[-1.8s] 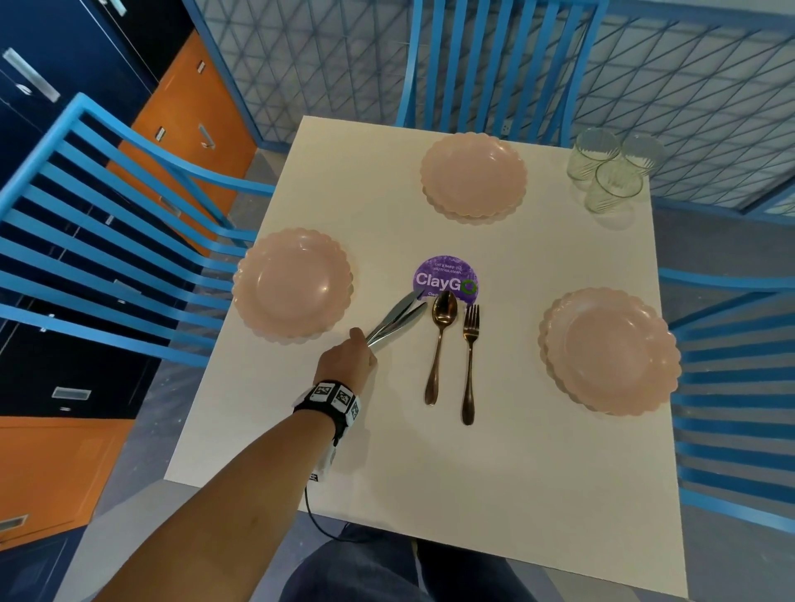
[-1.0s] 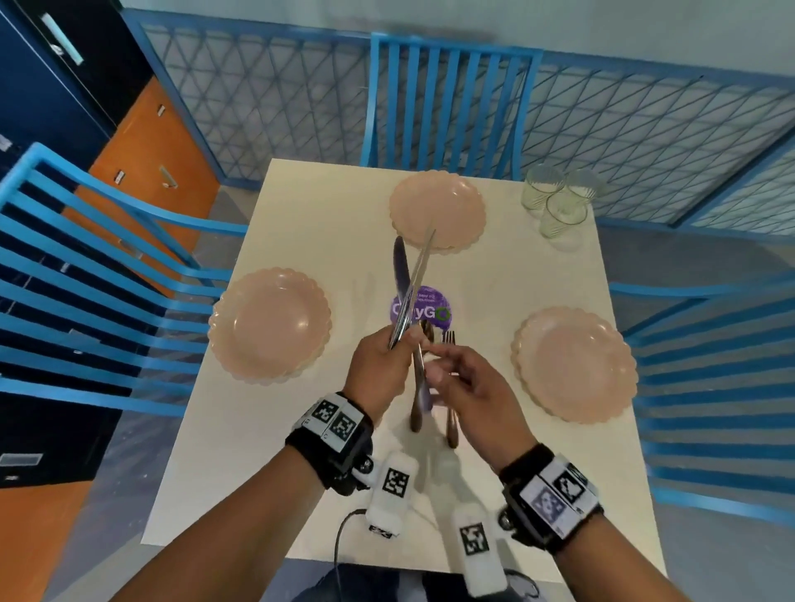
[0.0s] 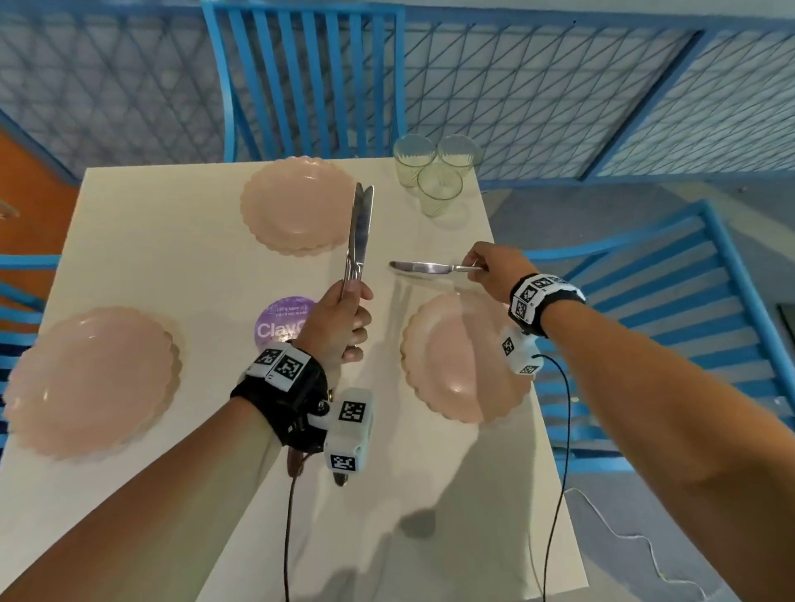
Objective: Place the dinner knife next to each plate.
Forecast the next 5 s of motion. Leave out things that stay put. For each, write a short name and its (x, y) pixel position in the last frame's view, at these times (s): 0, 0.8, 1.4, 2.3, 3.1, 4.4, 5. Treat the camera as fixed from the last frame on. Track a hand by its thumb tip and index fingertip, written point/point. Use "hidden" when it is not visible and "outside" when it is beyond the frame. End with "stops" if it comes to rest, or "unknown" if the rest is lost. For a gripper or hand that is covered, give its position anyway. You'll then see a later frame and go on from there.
silver dinner knife: (445, 268) (443, 279) (440, 287) (424, 284) stops
silver dinner knife: (364, 233) (389, 254) (386, 262) (378, 279) (206, 335) hidden hidden
silver dinner knife: (354, 233) (380, 254) (377, 262) (346, 269) (114, 256) (126, 181) (126, 186)
left hand: (353, 277)/(368, 298) (378, 299)/(392, 314) (376, 306)/(390, 323) (351, 302)/(364, 315) (115, 290)/(139, 319) (118, 213)/(140, 214) (117, 217)/(140, 220)
right hand: (472, 276)/(469, 269) (471, 281)/(462, 278) (470, 284)/(463, 280) (504, 254)/(499, 248) (235, 341)/(234, 346) (214, 185)/(210, 188) (217, 185)/(205, 188)

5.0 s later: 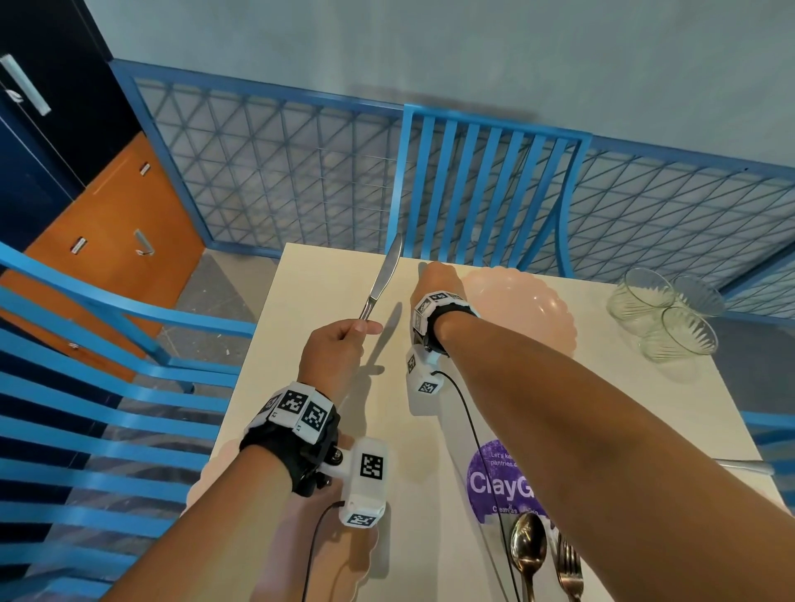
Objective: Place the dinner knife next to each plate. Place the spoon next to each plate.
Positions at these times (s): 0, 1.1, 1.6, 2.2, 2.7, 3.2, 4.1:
silver dinner knife: (378, 288) (374, 295) (342, 371) hidden hidden hidden hidden
left hand: (358, 320)/(379, 326) (354, 330)/(376, 336) (309, 423)/(343, 415) unknown
right hand: (430, 288)/(426, 292) (422, 293)/(426, 286) (507, 303)/(503, 294) unknown

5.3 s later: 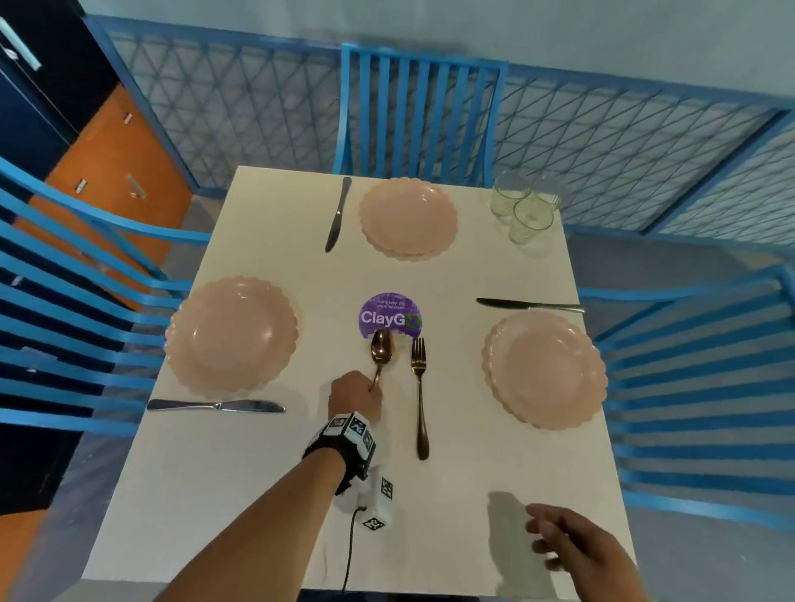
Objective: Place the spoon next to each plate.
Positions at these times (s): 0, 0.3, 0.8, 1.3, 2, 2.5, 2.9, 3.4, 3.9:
copper spoon: hidden (428, 361) (548, 291) (514, 285) (515, 290) stops
copper spoon: hidden hidden hidden hidden hidden hidden (457, 265) (344, 266) (318, 200)
copper spoon: hidden hidden (490, 284) (479, 279) (479, 282) (476, 269) (433, 262) (291, 200) (268, 172)

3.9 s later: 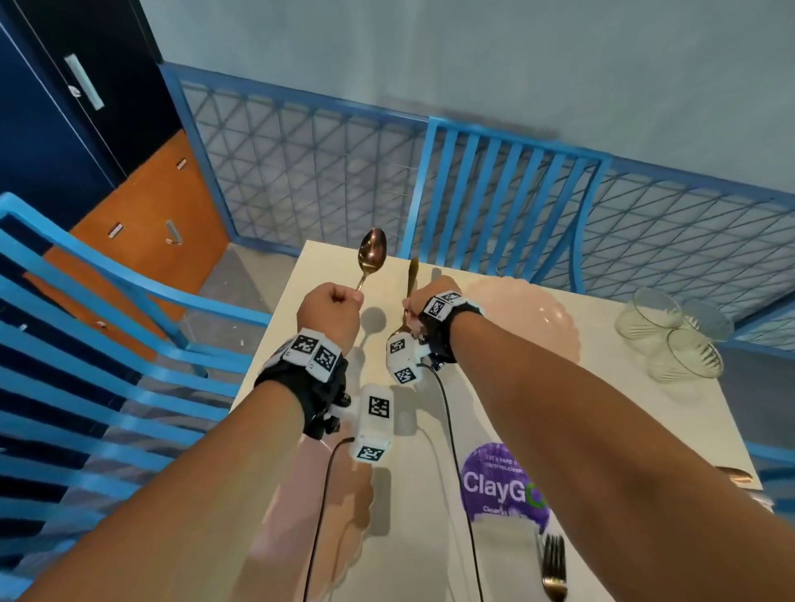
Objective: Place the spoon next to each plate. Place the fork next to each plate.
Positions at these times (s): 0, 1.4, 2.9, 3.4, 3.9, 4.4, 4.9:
copper spoon: (365, 271) (362, 293) hidden hidden hidden hidden hidden
left hand: (355, 295)/(360, 301) (349, 315)/(357, 319) unknown

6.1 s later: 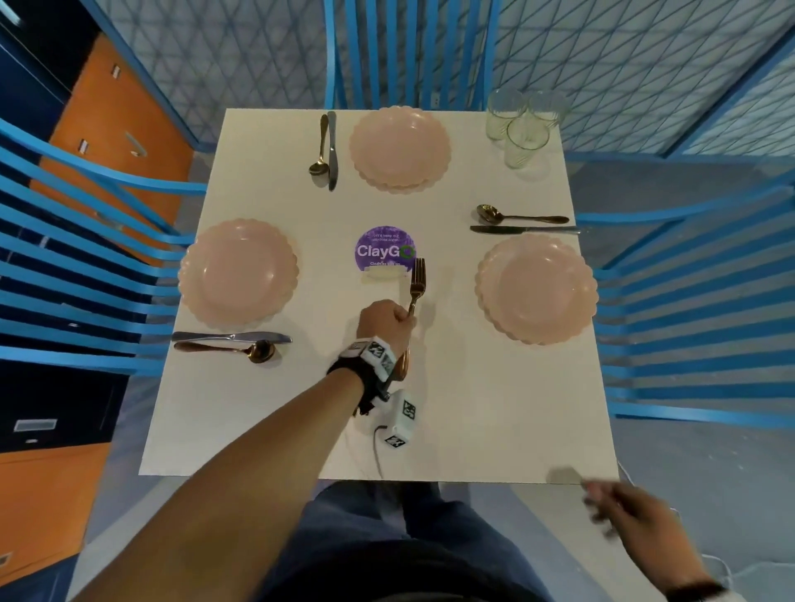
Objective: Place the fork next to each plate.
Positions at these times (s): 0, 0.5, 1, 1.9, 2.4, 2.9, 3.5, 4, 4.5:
copper fork: hidden (414, 297) (499, 355) (520, 364) (524, 362) (525, 358) (571, 364) (571, 364) hidden
copper fork: hidden hidden hidden hidden hidden hidden (431, 295) (392, 329) (467, 159)
copper fork: hidden hidden (408, 281) (425, 300) (430, 303) (433, 306) (421, 284) (401, 268) (391, 171)

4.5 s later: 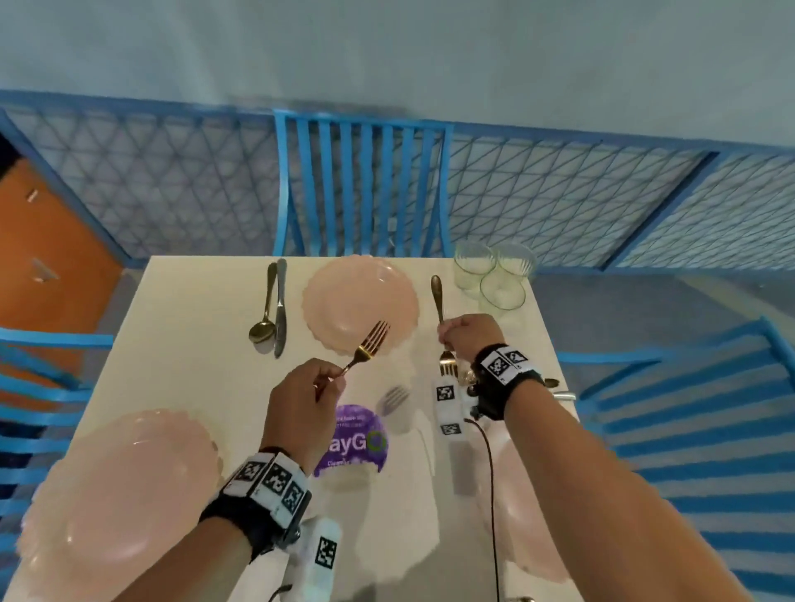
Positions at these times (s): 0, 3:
copper fork: (442, 325) (409, 308)
copper fork: (354, 360) (194, 395)
left hand: (336, 379)/(341, 378) (174, 398)/(169, 395)

